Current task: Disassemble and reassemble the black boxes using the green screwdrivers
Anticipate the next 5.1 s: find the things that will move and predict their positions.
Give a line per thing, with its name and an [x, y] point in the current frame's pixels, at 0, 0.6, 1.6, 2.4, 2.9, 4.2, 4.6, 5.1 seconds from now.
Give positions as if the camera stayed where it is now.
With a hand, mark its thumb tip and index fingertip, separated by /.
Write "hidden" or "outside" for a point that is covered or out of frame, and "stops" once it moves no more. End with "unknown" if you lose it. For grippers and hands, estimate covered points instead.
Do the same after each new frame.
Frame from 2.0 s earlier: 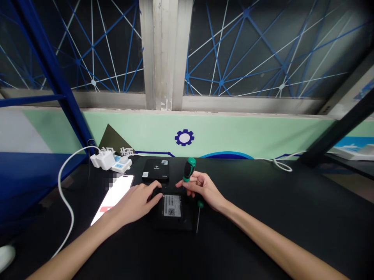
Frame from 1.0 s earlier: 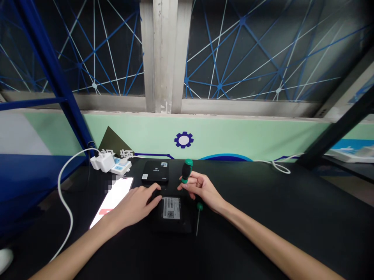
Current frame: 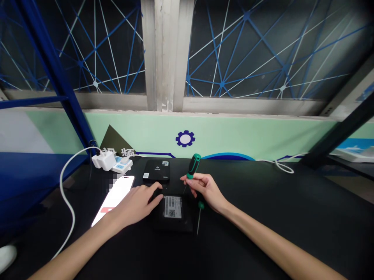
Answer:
right hand: [186, 180]/[181, 181] [187, 181]/[183, 183] [181, 185]/[186, 187] stops

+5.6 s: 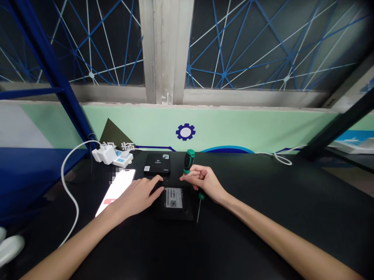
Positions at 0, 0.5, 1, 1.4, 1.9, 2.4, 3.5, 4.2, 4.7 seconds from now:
large green and black screwdriver: [187, 168] [190, 169] [189, 169] [189, 170] [196, 165] [199, 167] [192, 178] [199, 177] [199, 177]
black box with large barcode label: [175, 202] [175, 202] [175, 202] [175, 202] [175, 202] [175, 202] [175, 202] [175, 214] [171, 212]
left hand: [162, 187]/[163, 182] [163, 187]/[163, 183] [162, 187]/[162, 183] [162, 187]/[162, 183] [162, 187]/[163, 183] [162, 187]/[162, 184] [163, 187]/[167, 179] [164, 195]/[150, 201] [156, 201]/[143, 206]
right hand: [184, 177]/[187, 179] [185, 177]/[184, 180] [184, 176]/[183, 176] [185, 178]/[183, 180] [189, 173]/[188, 176] [189, 171]/[186, 172] [188, 172]/[186, 178] [196, 169]/[194, 177] [196, 170]/[194, 178]

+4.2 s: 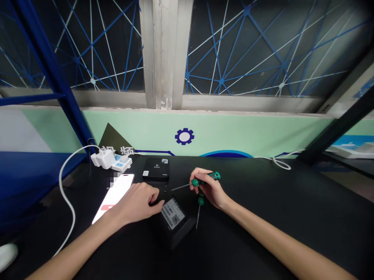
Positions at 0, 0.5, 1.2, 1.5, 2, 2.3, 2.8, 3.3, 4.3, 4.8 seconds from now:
large green and black screwdriver: [198, 182] [198, 182] [204, 184] [204, 184] [192, 175] [192, 178] [190, 180] [189, 182] [189, 179] [186, 178]
black box with large barcode label: [174, 220] [170, 218] [167, 216] [168, 213] [168, 213] [168, 213] [170, 212] [172, 210] stops
left hand: [162, 200]/[148, 206] [155, 207]/[141, 212] [159, 197]/[145, 213] [160, 195]/[146, 214] [161, 194]/[145, 215] [163, 194]/[145, 215] [164, 192]/[147, 216] [165, 191]/[148, 215] [162, 191]/[160, 190] [162, 192]/[160, 189]
right hand: [195, 173]/[193, 182] [195, 175]/[193, 183] [195, 175]/[199, 186] [194, 174]/[199, 186] [185, 181]/[185, 180] [181, 188]/[182, 183] [179, 195]/[187, 192] [180, 195]/[184, 193] [181, 192]/[192, 191] [181, 189]/[186, 193]

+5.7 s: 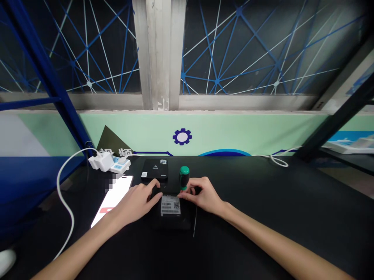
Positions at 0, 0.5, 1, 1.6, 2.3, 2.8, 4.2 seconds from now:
small green screwdriver: [196, 215] [196, 215] [196, 215] [201, 215] [201, 215] [206, 213] [206, 214]

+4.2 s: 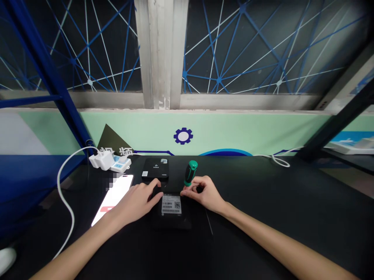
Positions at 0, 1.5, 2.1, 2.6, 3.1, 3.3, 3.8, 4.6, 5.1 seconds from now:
right hand: [181, 192]/[187, 195] [181, 190]/[186, 195] [179, 193]/[182, 190] [181, 190]/[186, 192] [183, 187]/[182, 192] [181, 187]/[182, 192] [179, 190]/[186, 187] [181, 188]/[181, 191] [181, 189]/[188, 192]

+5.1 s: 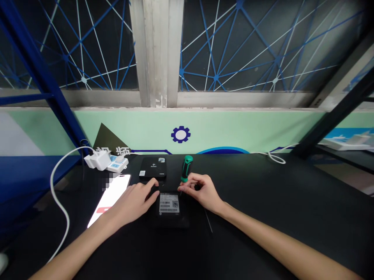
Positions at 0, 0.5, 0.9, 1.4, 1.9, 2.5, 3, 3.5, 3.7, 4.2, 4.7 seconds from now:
large green and black screwdriver: [185, 174] [185, 174] [186, 174] [186, 174] [186, 175] [186, 175] [187, 174] [191, 171] [195, 167] [198, 175] [195, 186]
left hand: [158, 191]/[158, 189] [155, 190]/[157, 188] [154, 178]/[150, 187] [148, 173]/[139, 182] [147, 173]/[142, 179] [138, 166]/[151, 166] [147, 173]/[155, 171] [148, 175]/[152, 174] [148, 175]/[152, 174] [149, 176]/[158, 175] [152, 177]/[159, 178]
right hand: [178, 188]/[185, 190] [180, 185]/[181, 189] [180, 185]/[180, 190] [181, 185]/[184, 191] [179, 187]/[186, 190] [180, 185]/[184, 190] [182, 184]/[182, 189] [185, 179]/[184, 185] [188, 176]/[185, 178] [187, 175]/[185, 180] [182, 181]/[183, 190]

